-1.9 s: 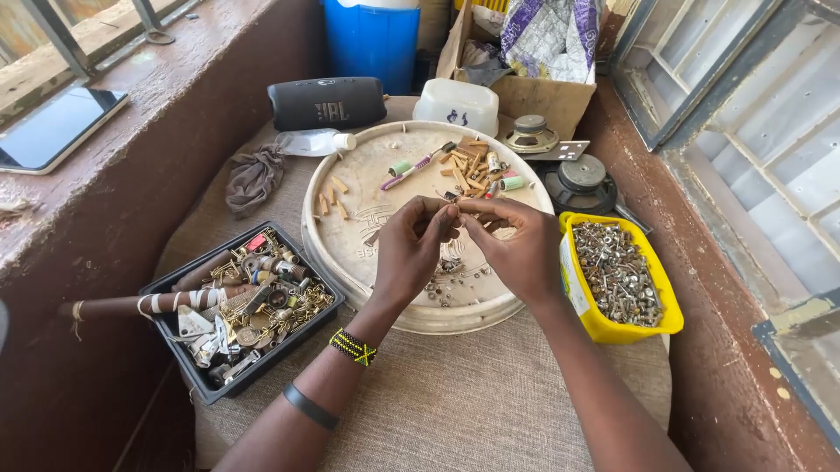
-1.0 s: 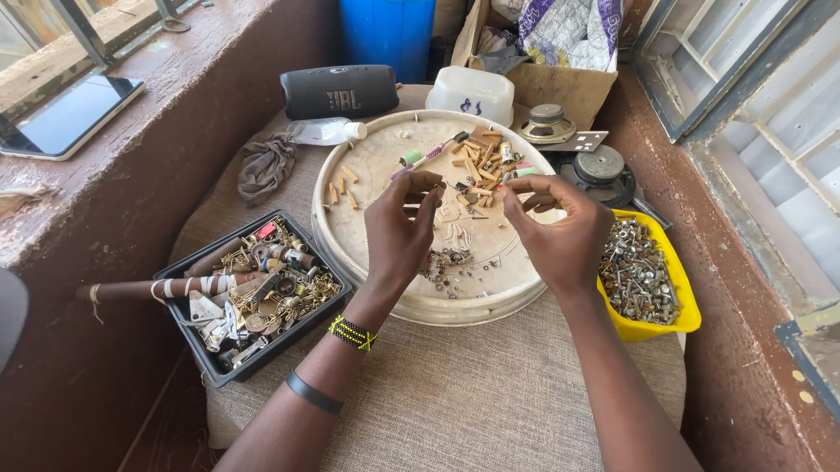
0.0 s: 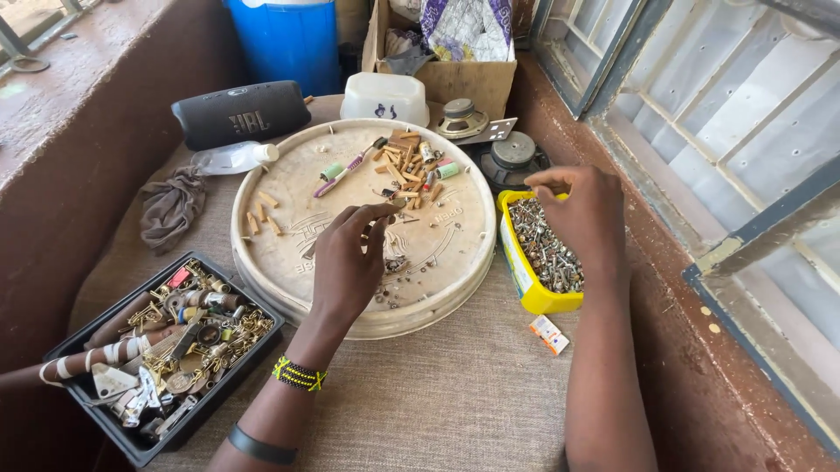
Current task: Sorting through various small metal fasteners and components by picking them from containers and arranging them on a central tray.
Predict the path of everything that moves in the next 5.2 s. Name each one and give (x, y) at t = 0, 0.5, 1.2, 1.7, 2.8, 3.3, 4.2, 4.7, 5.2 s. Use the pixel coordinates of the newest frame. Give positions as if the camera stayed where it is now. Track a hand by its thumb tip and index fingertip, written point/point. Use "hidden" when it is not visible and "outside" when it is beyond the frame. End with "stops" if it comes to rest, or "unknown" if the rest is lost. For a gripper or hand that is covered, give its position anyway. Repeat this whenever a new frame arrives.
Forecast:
small silver nut: hidden (396, 220) (512, 177) hidden hidden hidden hidden hidden hidden
left hand: (381, 222)/(394, 210) (396, 211)/(397, 214) (361, 274)/(343, 278) (372, 229)/(376, 224) (344, 267)/(350, 264) (357, 287)/(349, 264) (366, 209)/(368, 205) (373, 210)/(373, 205) (383, 220)/(382, 204)
right hand: (542, 187)/(526, 178) (403, 225)/(389, 206) (515, 183)/(517, 172) (536, 192)/(507, 181) (388, 239)/(378, 232) (399, 260)/(392, 256) (395, 217)/(394, 210) (391, 217)/(393, 214) (396, 208)/(400, 200)

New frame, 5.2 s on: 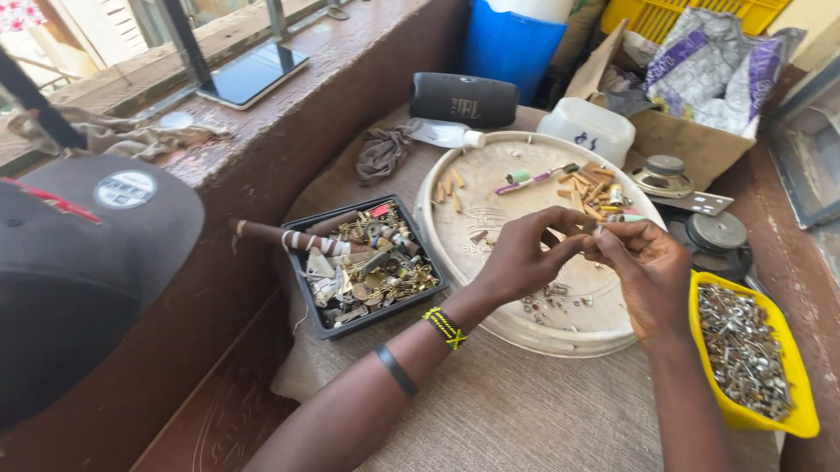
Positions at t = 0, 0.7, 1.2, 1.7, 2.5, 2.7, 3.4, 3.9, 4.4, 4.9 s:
left hand: (592, 240)/(592, 225) (398, 220)/(403, 227) (591, 217)/(601, 217) (579, 221)/(581, 217) (587, 213)/(589, 212) (592, 210)/(592, 216) (560, 261)/(539, 280) (531, 193)/(526, 151) (528, 240)/(542, 235) (571, 242)/(571, 237)
right hand: (599, 234)/(604, 229) (569, 262)/(574, 255) (603, 242)/(603, 235) (606, 233)/(604, 228) (607, 234)/(604, 228) (613, 234)/(610, 229) (580, 274)/(577, 268) (598, 275)/(593, 266) (575, 289)/(561, 271) (577, 261)/(579, 240)

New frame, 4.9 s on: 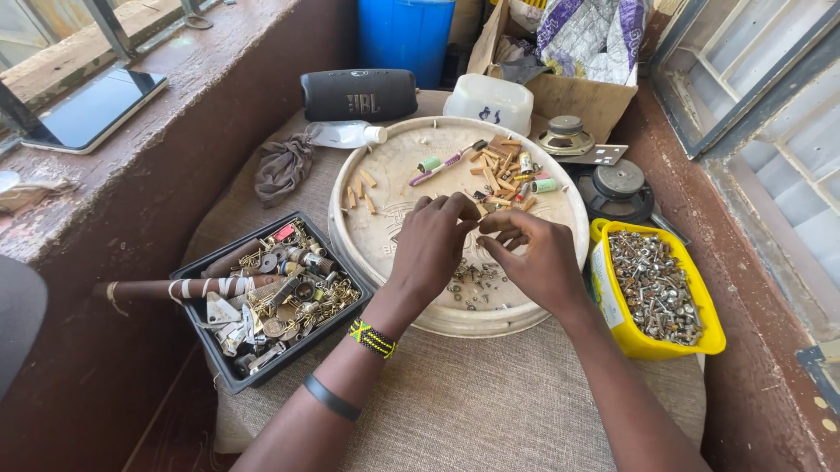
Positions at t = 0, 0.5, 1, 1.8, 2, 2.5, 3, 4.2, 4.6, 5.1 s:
left hand: (474, 223)/(473, 218) (482, 208)/(481, 202) (488, 266)/(483, 260) (501, 255)/(498, 249) (490, 241)/(491, 229) (475, 219)/(467, 191) (486, 220)/(479, 202) (436, 249)/(444, 234) (411, 242)/(422, 233) (449, 237)/(458, 235)
right hand: (480, 241)/(478, 220) (489, 220)/(489, 209) (487, 212)/(488, 201) (308, 291)/(285, 288) (357, 257)/(329, 248) (489, 227)/(486, 207) (499, 219)/(500, 211) (456, 234)/(438, 219) (456, 286)/(443, 259) (480, 250)/(468, 237)

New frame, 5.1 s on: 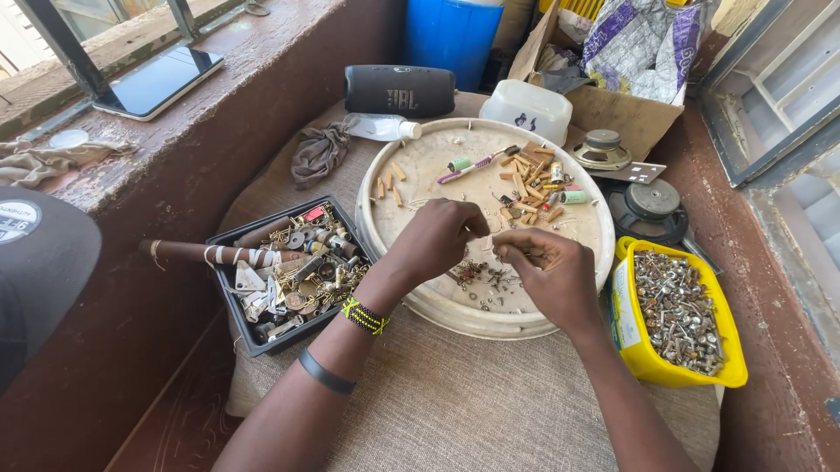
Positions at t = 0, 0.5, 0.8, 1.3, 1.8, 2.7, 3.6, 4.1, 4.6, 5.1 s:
small brass clip: hidden (510, 235) (513, 228) (520, 219) (515, 223) (518, 221) (519, 239) (524, 229) (418, 244) hidden
left hand: (473, 235)/(482, 234) (507, 240)/(509, 227) (502, 226)/(508, 222) (510, 222)/(513, 219) (507, 213)/(510, 217) (501, 221)/(500, 213) (516, 241)/(515, 238) (520, 236)/(516, 224) (496, 241)/(501, 249) (461, 217)/(468, 213)
right hand: (502, 251)/(492, 236) (514, 232)/(519, 225) (517, 232)/(522, 219) (513, 231)/(523, 215) (516, 236)/(525, 214) (517, 231)/(528, 219) (523, 240)/(535, 229) (528, 236)/(539, 223) (425, 250)/(431, 227) (329, 232)/(315, 211)

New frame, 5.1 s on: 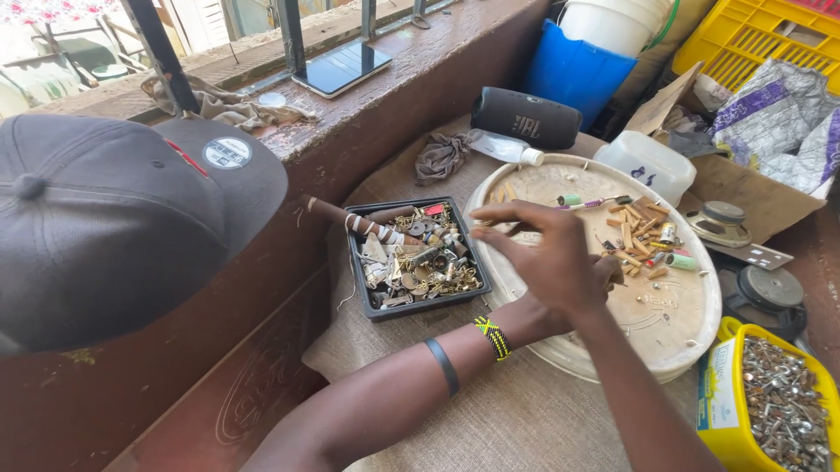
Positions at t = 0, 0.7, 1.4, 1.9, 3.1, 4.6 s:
left hand: (580, 254)/(588, 252) (642, 263)/(640, 257) (571, 244)/(563, 235) (435, 197)/(434, 197) (594, 272)/(607, 268) (577, 288)/(587, 280)
right hand: (476, 235)/(473, 213) (630, 272)/(646, 262) (641, 277)/(650, 259) (611, 293)/(607, 282) (627, 284)/(628, 261) (600, 310)/(602, 289)

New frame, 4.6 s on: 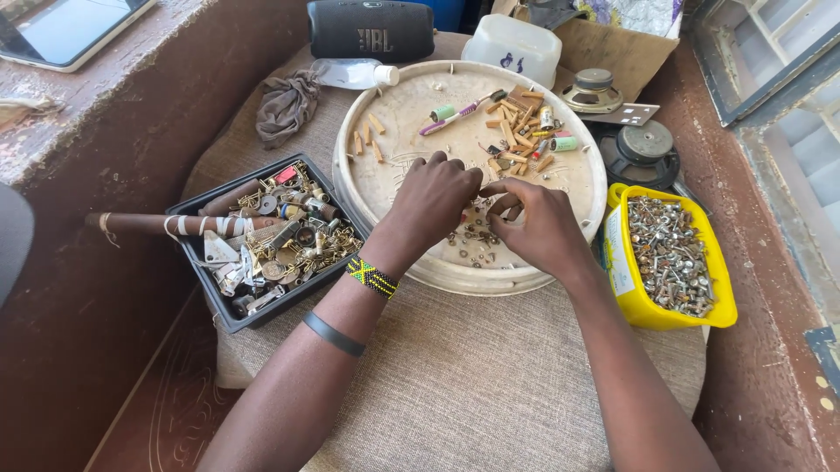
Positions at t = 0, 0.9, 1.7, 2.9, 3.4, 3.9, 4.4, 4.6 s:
left hand: (463, 202)/(470, 191) (447, 186)/(455, 205) (455, 200)/(469, 202) (510, 207)/(514, 184) (546, 176)/(543, 149) (538, 169)/(538, 158) (520, 232)/(515, 231) (512, 224)/(516, 227)
right hand: (486, 219)/(483, 197) (708, 215)/(704, 203) (513, 224)/(502, 216) (650, 206)/(649, 187) (546, 172)/(540, 156) (568, 168)/(567, 157) (727, 146)/(730, 144) (713, 175)/(708, 167)

